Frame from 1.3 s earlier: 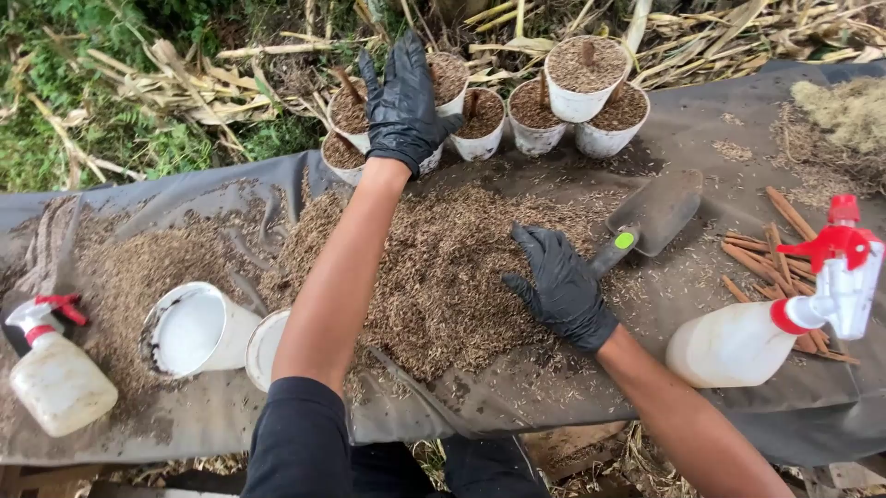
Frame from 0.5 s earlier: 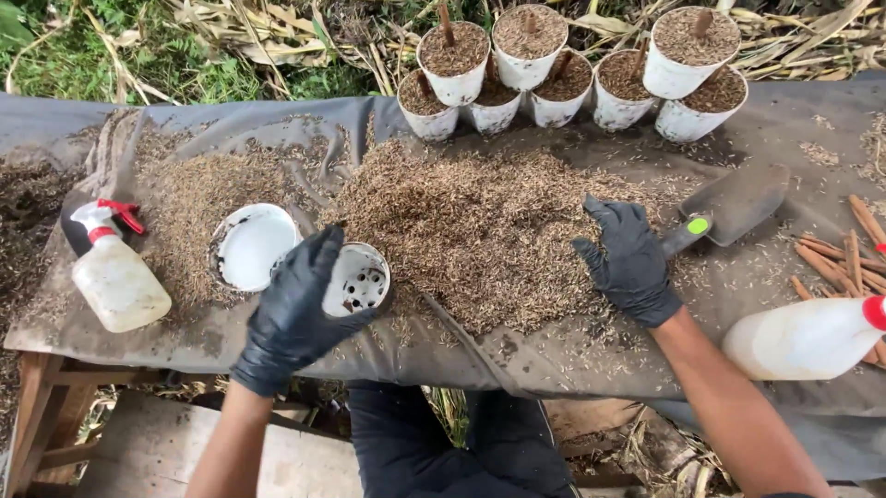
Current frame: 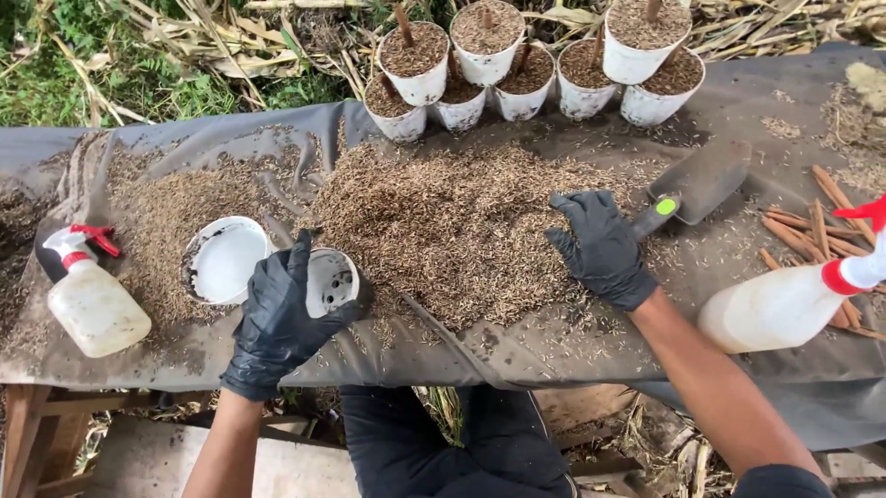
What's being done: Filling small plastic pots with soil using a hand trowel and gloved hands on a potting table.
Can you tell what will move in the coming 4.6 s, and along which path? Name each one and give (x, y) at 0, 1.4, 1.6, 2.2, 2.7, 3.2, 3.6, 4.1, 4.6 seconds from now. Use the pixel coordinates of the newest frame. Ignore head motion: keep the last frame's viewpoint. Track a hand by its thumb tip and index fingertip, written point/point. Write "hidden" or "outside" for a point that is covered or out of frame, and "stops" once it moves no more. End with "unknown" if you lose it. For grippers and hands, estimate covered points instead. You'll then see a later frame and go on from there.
white plastic pot with drainage holes: (330, 284) (292, 274) (326, 267) (461, 291) (433, 222) (434, 225) (431, 231) (431, 228) (467, 210)
hand trowel with green and gray handle: (673, 202) (673, 202) (670, 201) (631, 199) (582, 214) (549, 222) (568, 207) (581, 197) (558, 159)
left hand: (359, 307)/(305, 228) (316, 281)/(259, 199) (358, 254)/(316, 199) (499, 307)/(460, 232) (469, 231)/(416, 177) (455, 224)/(413, 176) (478, 250)/(396, 188) (477, 231)/(382, 173) (508, 212)/(415, 152)
right hand: (547, 229)/(552, 199) (550, 222)/(558, 207) (586, 232)/(604, 212) (625, 236)/(636, 211) (590, 261)/(600, 236) (567, 246)/(566, 226) (598, 231)/(617, 225) (616, 222)/(633, 210) (591, 155)/(601, 159)

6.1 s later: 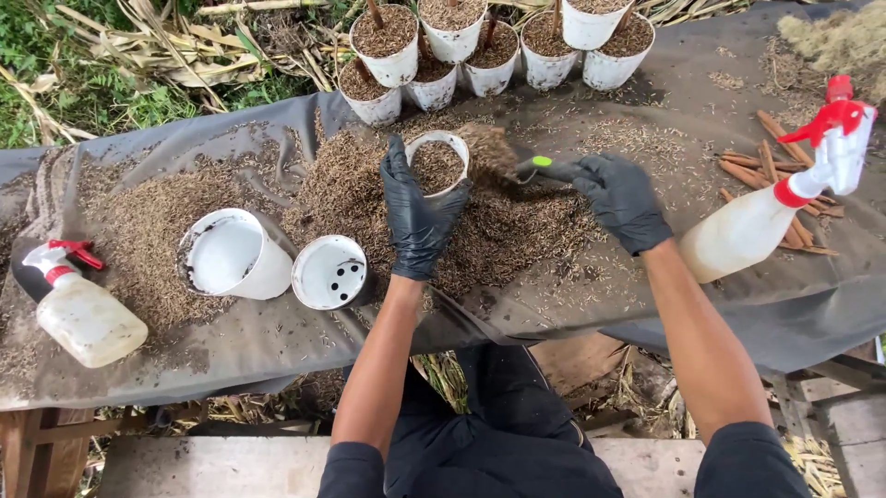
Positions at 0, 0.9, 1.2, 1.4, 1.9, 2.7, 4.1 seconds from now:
white plastic pot with drainage holes: (436, 166) (440, 173) (429, 166) (439, 165) (445, 173) (456, 170) (459, 195)
hand trowel with green and gray handle: (537, 165) (495, 123) (484, 99) (545, 73) (539, 178) (564, 120) (584, 173)
left hand: (473, 182)/(386, 128) (473, 178)/(392, 138) (456, 172)/(382, 133) (471, 173)/(399, 131) (471, 191)/(405, 133) (482, 181)/(412, 136) (487, 223)/(429, 164)
right hand: (572, 180)/(575, 164) (516, 107)/(527, 85) (501, 63)/(516, 65) (573, 52)/(596, 36) (579, 185)/(577, 173) (615, 123)/(618, 93) (519, 135)/(520, 135)

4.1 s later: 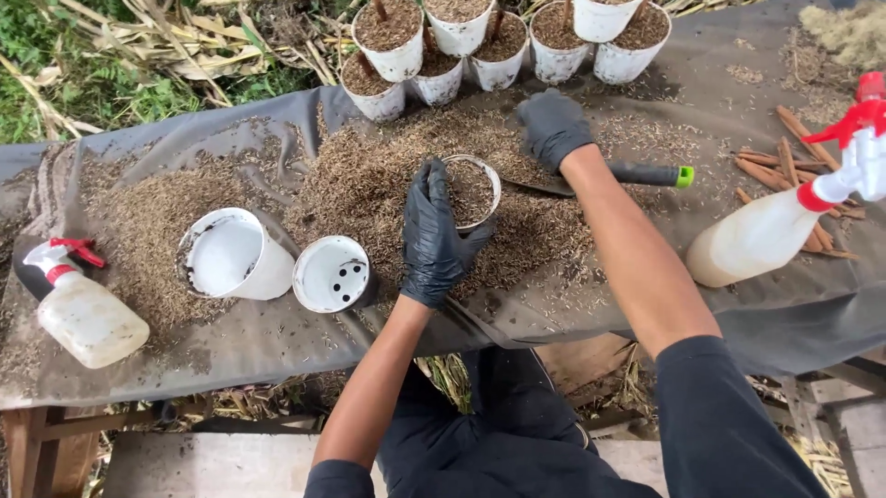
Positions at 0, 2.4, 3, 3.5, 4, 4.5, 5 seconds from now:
white plastic pot with drainage holes: (467, 192) (480, 189) (485, 208) (494, 209) (492, 216) (496, 215) (493, 229)
left hand: (495, 221)/(437, 159) (506, 214)/(453, 152) (516, 230)/(456, 162) (521, 233)/(466, 167) stops
right hand: (527, 129)/(529, 130) (849, 166)/(846, 157) (487, 190)/(502, 180) (491, 195)/(500, 181) (488, 206)/(500, 195) (496, 214)/(513, 193) (482, 201)/(503, 201)

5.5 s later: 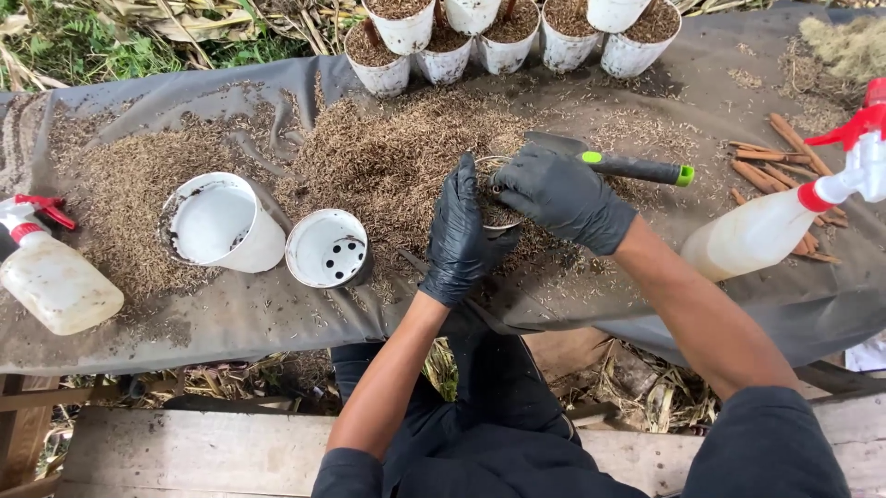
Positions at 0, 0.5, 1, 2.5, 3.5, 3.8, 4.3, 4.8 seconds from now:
white plastic pot with drainage holes: (496, 201) (495, 200) (492, 199) (513, 213) (513, 213) (513, 213) (520, 213) (521, 213)
left hand: (518, 221)/(467, 155) (517, 223)/(469, 153) (515, 224)/(464, 153) (518, 245)/(505, 188) (508, 253)/(503, 225) (516, 256)/(513, 236) (502, 225)/(513, 184) (511, 219)/(513, 177)
right hand: (495, 200)/(504, 184) (488, 192)/(503, 180) (488, 193)/(505, 181) (538, 245)/(543, 194) (525, 255)/(527, 226) (523, 259)/(526, 230) (578, 224)/(595, 197) (551, 240)/(557, 197)

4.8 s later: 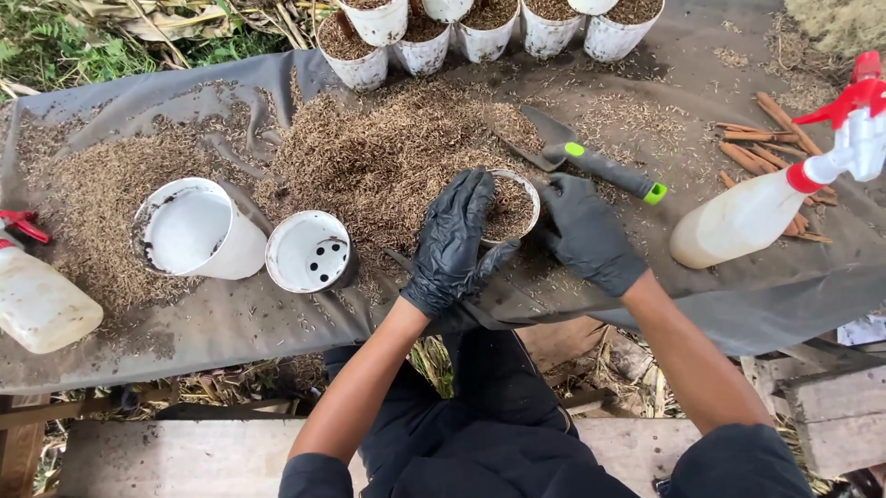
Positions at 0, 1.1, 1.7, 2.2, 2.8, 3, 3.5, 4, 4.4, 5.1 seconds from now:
left hand: (496, 213)/(496, 169) (521, 244)/(487, 164) (499, 253)/(488, 195) (500, 251)/(496, 195) (503, 264)/(499, 213) (494, 264)/(499, 219) (503, 257)/(485, 183) (518, 220)/(481, 163) (494, 230)/(483, 159) (502, 247)/(498, 187)
right hand: (539, 230)/(544, 186) (528, 175)/(504, 154) (530, 224)/(508, 186) (518, 242)/(501, 190) (513, 263)/(509, 203) (507, 263)/(505, 213) (545, 213)/(553, 173) (530, 215)/(535, 195) (521, 187)/(512, 161) (510, 264)/(508, 197)

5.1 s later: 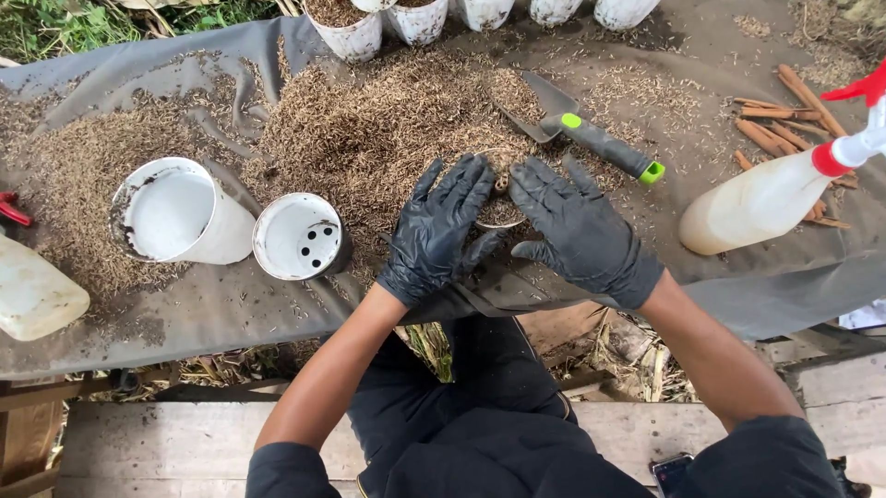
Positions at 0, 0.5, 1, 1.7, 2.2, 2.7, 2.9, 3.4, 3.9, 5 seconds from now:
left hand: (503, 235)/(501, 172) (504, 215)/(488, 154) (507, 226)/(509, 163) (522, 228)/(475, 141) (520, 208)/(474, 135) (526, 226)/(500, 149) (529, 195)/(472, 146) (549, 227)/(478, 137) (528, 235)/(494, 141) (501, 236)/(504, 191)
right hand: (512, 253)/(510, 182) (512, 238)/(504, 160) (541, 212)/(539, 145) (550, 214)/(555, 203) (532, 177)/(530, 155) (551, 207)/(536, 167) (529, 219)/(515, 168) (514, 208)/(506, 158) (554, 166)/(554, 147) (493, 275)/(502, 203)

